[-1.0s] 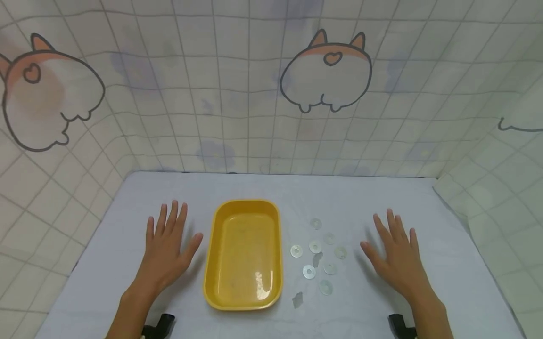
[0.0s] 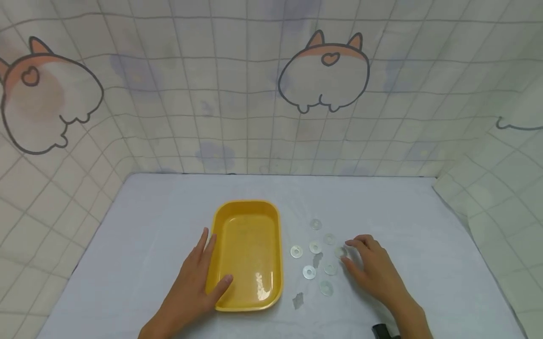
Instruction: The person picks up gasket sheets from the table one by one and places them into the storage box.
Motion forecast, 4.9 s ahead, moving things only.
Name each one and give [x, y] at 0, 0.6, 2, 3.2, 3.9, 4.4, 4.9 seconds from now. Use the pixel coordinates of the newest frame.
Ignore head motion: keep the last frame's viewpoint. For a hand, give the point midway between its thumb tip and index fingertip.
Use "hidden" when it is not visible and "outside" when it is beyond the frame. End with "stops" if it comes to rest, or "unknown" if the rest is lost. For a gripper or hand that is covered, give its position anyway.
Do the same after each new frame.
round metal gasket: [340, 252] [340, 252] [339, 253] [341, 254] [339, 248] [337, 245] [334, 243]
right hand: [341, 248] [334, 249] [338, 252] [337, 255] [335, 245] [333, 243] [329, 243]

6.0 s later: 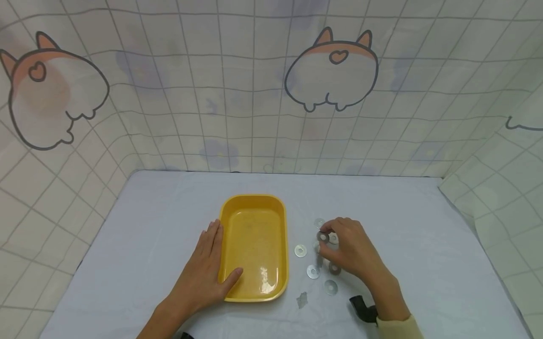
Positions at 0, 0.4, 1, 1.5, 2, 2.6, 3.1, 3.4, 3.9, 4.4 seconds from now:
round metal gasket: [323, 236] [316, 235] [298, 228] [282, 223] [271, 224] [260, 234] stops
right hand: [319, 236] [313, 234] [295, 228] [280, 223] [270, 224] [261, 219] [276, 220] [284, 222] [302, 233] [317, 249]

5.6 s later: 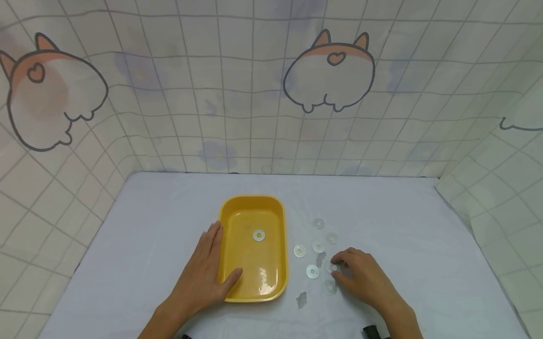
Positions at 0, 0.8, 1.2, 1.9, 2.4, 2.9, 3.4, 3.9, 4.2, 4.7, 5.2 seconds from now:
round metal gasket: [335, 267] [332, 267] [332, 268] [334, 268] [335, 268] [334, 268] [335, 267] [335, 267] [334, 267] [330, 261] [322, 253]
right hand: [329, 265] [332, 266] [333, 267] [331, 266] [331, 265] [332, 264] [332, 264] [331, 264] [331, 263] [326, 258] [317, 252]

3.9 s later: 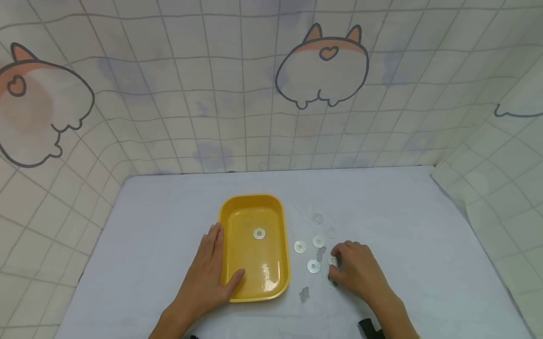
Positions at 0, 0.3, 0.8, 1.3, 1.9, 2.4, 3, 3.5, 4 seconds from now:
round metal gasket: [333, 261] [333, 261] [329, 256] [320, 249] [314, 245] [299, 235] [284, 231] [274, 231] [267, 236]
right hand: [330, 258] [330, 258] [325, 253] [316, 248] [310, 246] [296, 235] [281, 231] [272, 231] [266, 236]

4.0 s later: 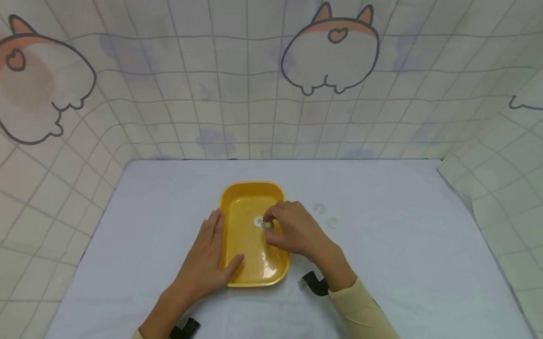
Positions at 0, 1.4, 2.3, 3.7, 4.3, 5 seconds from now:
right hand: [267, 225] [242, 228] [277, 235] [327, 268] stops

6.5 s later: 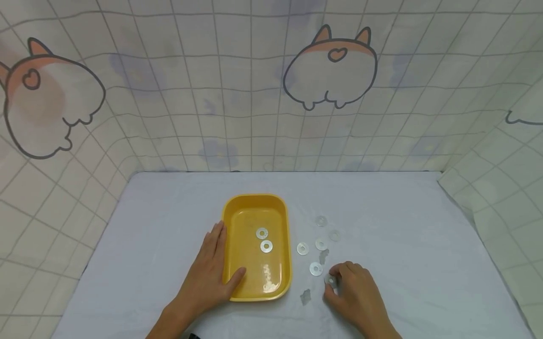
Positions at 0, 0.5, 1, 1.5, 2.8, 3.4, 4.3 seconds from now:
round metal gasket: [330, 280] [326, 270] [322, 266] [320, 259] [309, 245] [299, 243] [278, 245]
right hand: [327, 276] [323, 267] [320, 262] [316, 256] [306, 243] [295, 241] [277, 243]

